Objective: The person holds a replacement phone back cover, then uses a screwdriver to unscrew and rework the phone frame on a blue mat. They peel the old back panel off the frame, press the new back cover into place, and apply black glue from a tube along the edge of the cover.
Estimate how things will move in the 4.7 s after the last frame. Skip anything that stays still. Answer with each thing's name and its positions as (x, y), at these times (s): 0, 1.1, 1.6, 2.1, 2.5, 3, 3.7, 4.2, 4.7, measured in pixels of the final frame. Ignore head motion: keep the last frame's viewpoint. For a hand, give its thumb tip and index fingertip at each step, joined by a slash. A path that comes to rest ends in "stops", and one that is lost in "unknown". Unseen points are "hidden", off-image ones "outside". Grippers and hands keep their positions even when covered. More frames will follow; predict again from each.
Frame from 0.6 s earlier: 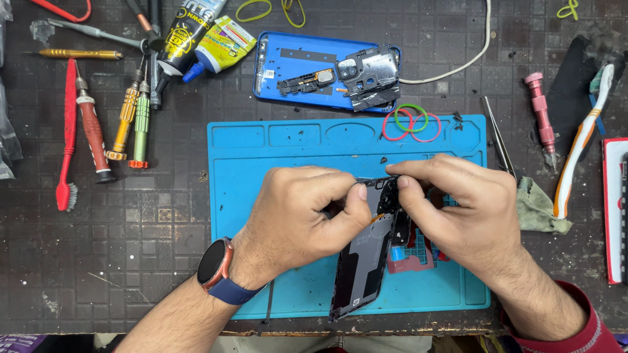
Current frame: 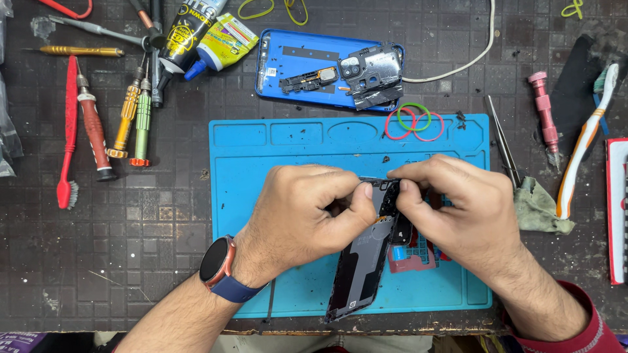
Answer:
black phone back cover: (365, 252) (357, 246) (356, 246) (355, 245) stops
black glue tube: (191, 28) (191, 27) (165, 22) (127, 44) (310, 162) (306, 161) (312, 174) (316, 176) (305, 172)
left hand: (369, 193)/(341, 208) (183, 69)/(163, 36) (156, 60)/(127, 34) (37, 66)/(59, 14) (284, 102)/(342, 83) (278, 104)/(337, 82) (288, 111)/(353, 102) (299, 134)/(337, 109) (284, 109)/(326, 103)

